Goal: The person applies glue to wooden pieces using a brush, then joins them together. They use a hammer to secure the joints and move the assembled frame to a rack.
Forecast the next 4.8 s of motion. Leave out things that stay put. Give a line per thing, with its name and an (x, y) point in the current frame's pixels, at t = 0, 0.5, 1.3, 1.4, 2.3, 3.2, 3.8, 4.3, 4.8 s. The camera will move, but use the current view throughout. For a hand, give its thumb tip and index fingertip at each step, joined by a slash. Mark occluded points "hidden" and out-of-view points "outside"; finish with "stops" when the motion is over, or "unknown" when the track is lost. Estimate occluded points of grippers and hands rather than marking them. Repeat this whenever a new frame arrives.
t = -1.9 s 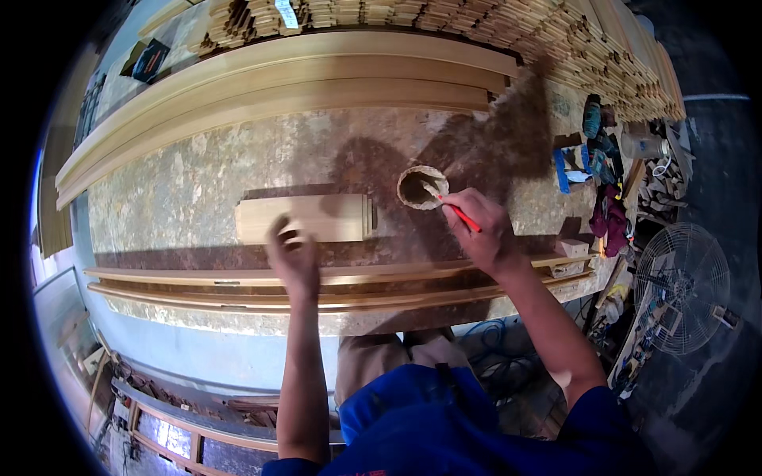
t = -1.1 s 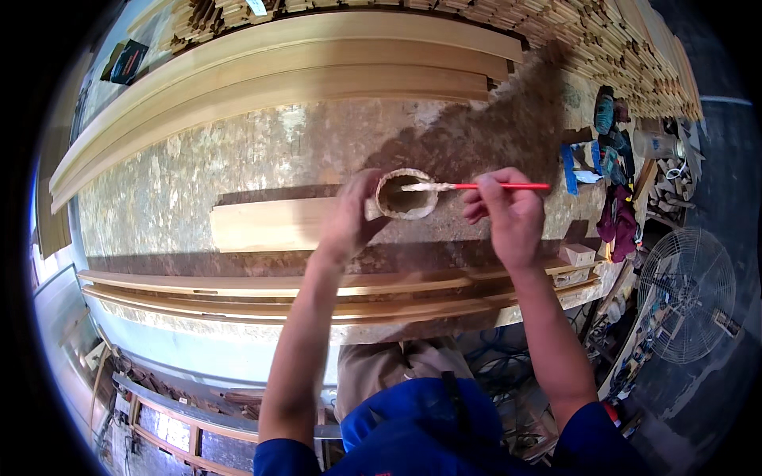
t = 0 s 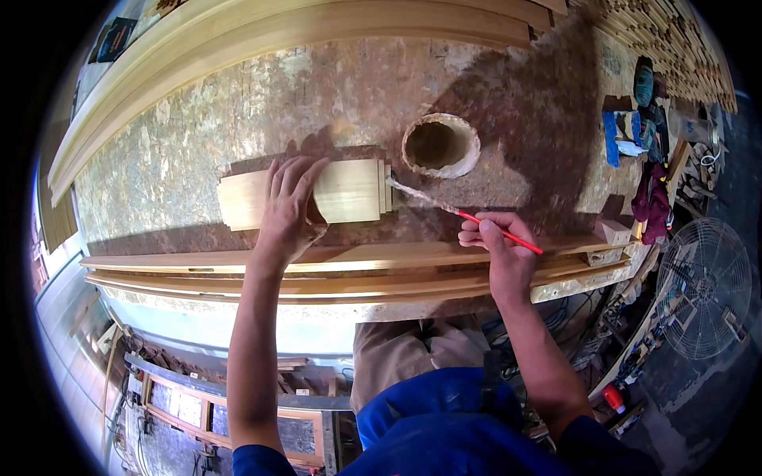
red-handled glue brush: (464, 215) (450, 224) (473, 169) (477, 161) (516, 192) (446, 249) (438, 246) (515, 159) (449, 114)
purple glue cup: (441, 145) (441, 145) (434, 146) (437, 148) (418, 99) stops
wide wooden board with tenons: (305, 195) (304, 195) (303, 194) (303, 194) (303, 194) (307, 191) (305, 191) (291, 180) (273, 168)
left hand: (318, 218)/(326, 158) (317, 215)/(325, 158) (427, 174)/(430, 119) (432, 163)/(435, 120) (373, 146)/(366, 108) (333, 174)/(319, 156) (334, 175)/(319, 159) (298, 163)/(288, 161) (229, 192)/(227, 195)
right hand: (487, 221)/(479, 218) (465, 240)/(462, 235) (462, 161)/(474, 160) (467, 155)/(478, 150) (567, 205)/(551, 200) (460, 266)/(458, 258) (449, 261)/(447, 253) (539, 182)/(536, 170) (436, 112)/(446, 111)

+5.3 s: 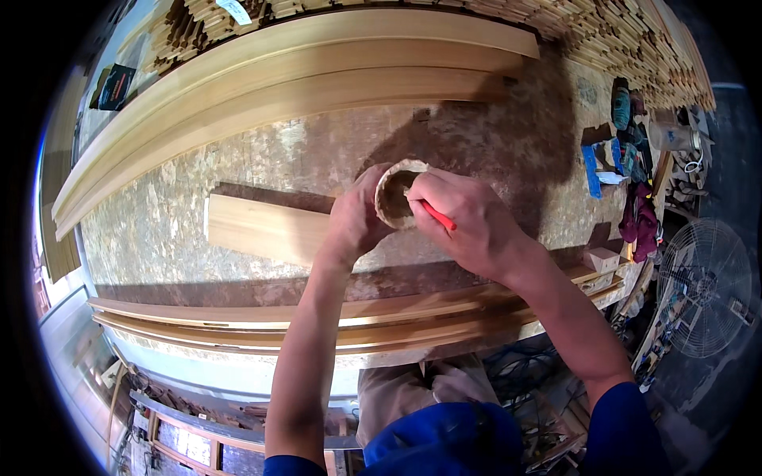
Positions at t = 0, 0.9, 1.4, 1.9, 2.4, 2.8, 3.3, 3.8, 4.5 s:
red-handled glue brush: (429, 208) (490, 220) (448, 259) (424, 308) (424, 283) (423, 290) (418, 314) (404, 202) (457, 184)
purple glue cup: (404, 194) (383, 180) stops
wide wooden board with tenons: (283, 232) (280, 236) (312, 246) (310, 246) (309, 247) (310, 246) (308, 248) (281, 256) (281, 249)
left hand: (410, 219)/(402, 171) (299, 272)/(306, 209) (328, 266)/(333, 210) (328, 267)/(333, 210) (328, 266)/(330, 210) (330, 265)/(332, 210) (328, 265)/(333, 209) (399, 212)/(386, 147) (272, 269)/(276, 209)
right hand: (417, 201)/(428, 199) (539, 213)/(525, 216) (470, 267)/(459, 262) (434, 325)/(432, 317) (436, 302)/(433, 291) (433, 308)/(430, 300) (431, 334)/(426, 323) (391, 193)/(406, 194) (475, 174)/(467, 189)

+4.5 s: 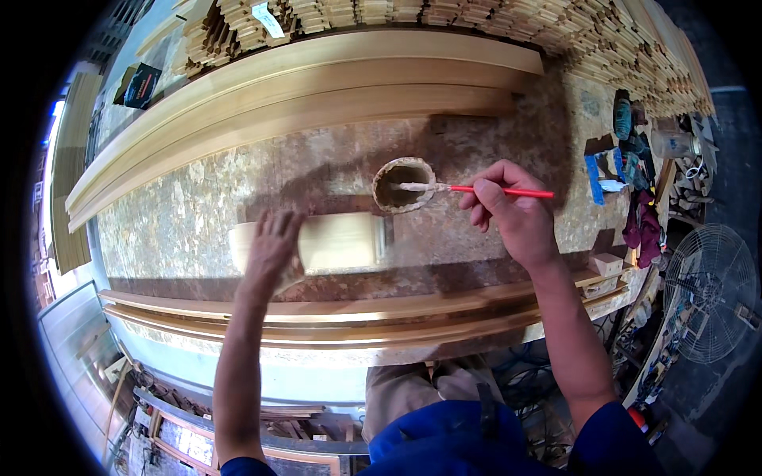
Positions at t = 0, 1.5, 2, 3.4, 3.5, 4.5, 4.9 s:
red-handled glue brush: (470, 189) (507, 253) (444, 216) (422, 213) stops
wide wooden board with tenons: (310, 244) (239, 306) (354, 335) (313, 446) (331, 475) (274, 421) (259, 433)
wooden-handled mallet: hidden hidden hidden (662, 301) (662, 301) (652, 282) (649, 277)
left hand: (295, 267)/(302, 211) (238, 320)/(266, 254) (347, 384)/(374, 350) (283, 445)/(288, 442) outside (252, 427)/(258, 413) (282, 423)/(281, 410)
right hand: (486, 179)/(480, 192) (539, 246)/(528, 251) (482, 220)/(460, 210) (636, 297)/(640, 293) (592, 278)/(594, 271) (484, 245)/(507, 232) (628, 297)/(637, 298)

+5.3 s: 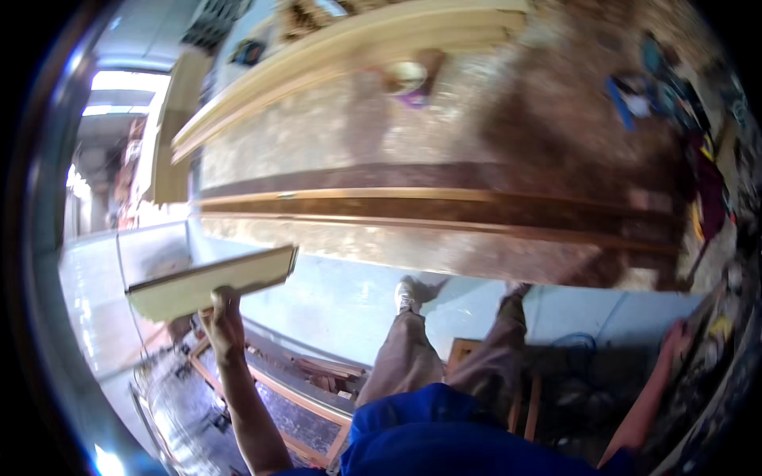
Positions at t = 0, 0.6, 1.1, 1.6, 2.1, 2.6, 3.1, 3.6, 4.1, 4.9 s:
wide wooden board with tenons: (214, 283) (194, 230) (200, 230) (209, 248) (212, 244) (221, 244) stops
wooden-handled mallet: (631, 288) (339, 353) (302, 362) (144, 291) (128, 284) (146, 258) (233, 329) (692, 273) (697, 239) (697, 239)
left hand: (208, 304)/(212, 299) (224, 222)/(228, 218) (232, 221)/(236, 215) (243, 239)/(244, 228) (248, 239)/(250, 228) (255, 238)/(257, 230) (264, 252)/(258, 241) (396, 300)/(395, 287) (454, 210)/(453, 199) (398, 73)/(397, 63)
right hand: (677, 310)/(676, 314) (345, 367)/(355, 371) (307, 373)/(314, 378) (172, 291)/(186, 285) (164, 296)/(180, 291) (182, 284)/(204, 279) (274, 357)/(276, 365) (676, 286)/(684, 290) (631, 95)/(630, 90) outside

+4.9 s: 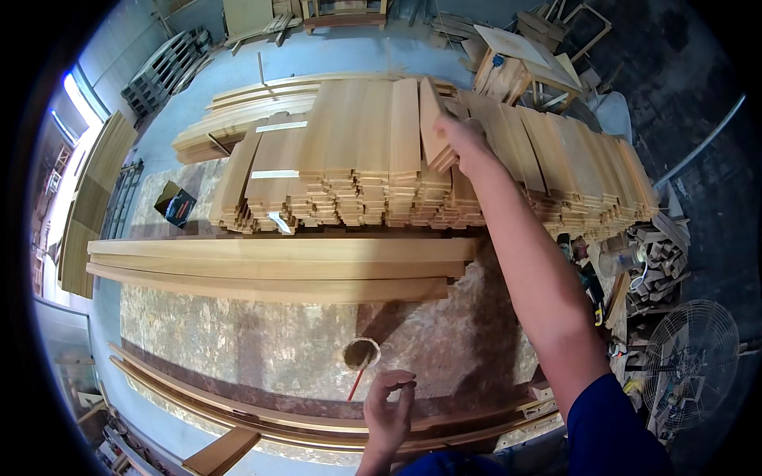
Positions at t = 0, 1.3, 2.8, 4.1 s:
narrow wooden board with tenons: (433, 121) (422, 374) (437, 381) (412, 385)
narrow wooden board with tenons: (443, 129) (518, 380) (428, 349) (405, 364)
left hand: (409, 386)/(409, 380) (435, 376)/(435, 360) (416, 408)/(415, 396) (411, 394)/(425, 358)
right hand: (428, 131)/(438, 136) (526, 396)/(525, 389) (460, 356)/(458, 336) (448, 391)/(462, 358)

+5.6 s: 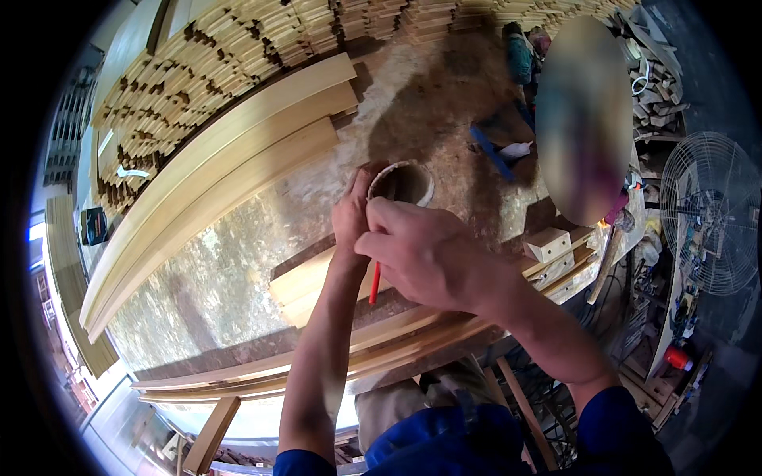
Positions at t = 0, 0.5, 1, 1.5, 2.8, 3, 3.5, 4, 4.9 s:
red-handled glue brush: (377, 268) (443, 173) (440, 155) (419, 175) (490, 236) (477, 245) (461, 240) (463, 255) (447, 260)
purple glue cup: (400, 189) (406, 178) (405, 176) (390, 173) (385, 162) stops
left hand: (391, 194)/(381, 167) (413, 184)/(395, 154) (414, 187)/(393, 156) (406, 191)/(385, 160) (340, 252)/(326, 242) (338, 251)/(325, 245) (353, 256)/(333, 230) (361, 264)/(342, 232) (357, 257)/(343, 229)
right hand: (385, 255)/(371, 242) (440, 173)/(442, 161) (434, 148)/(444, 160) (422, 165)/(425, 171) (530, 232)/(522, 235) (511, 245)/(500, 242) (490, 243)/(482, 239) (487, 260)/(481, 257) (463, 273)/(459, 266)

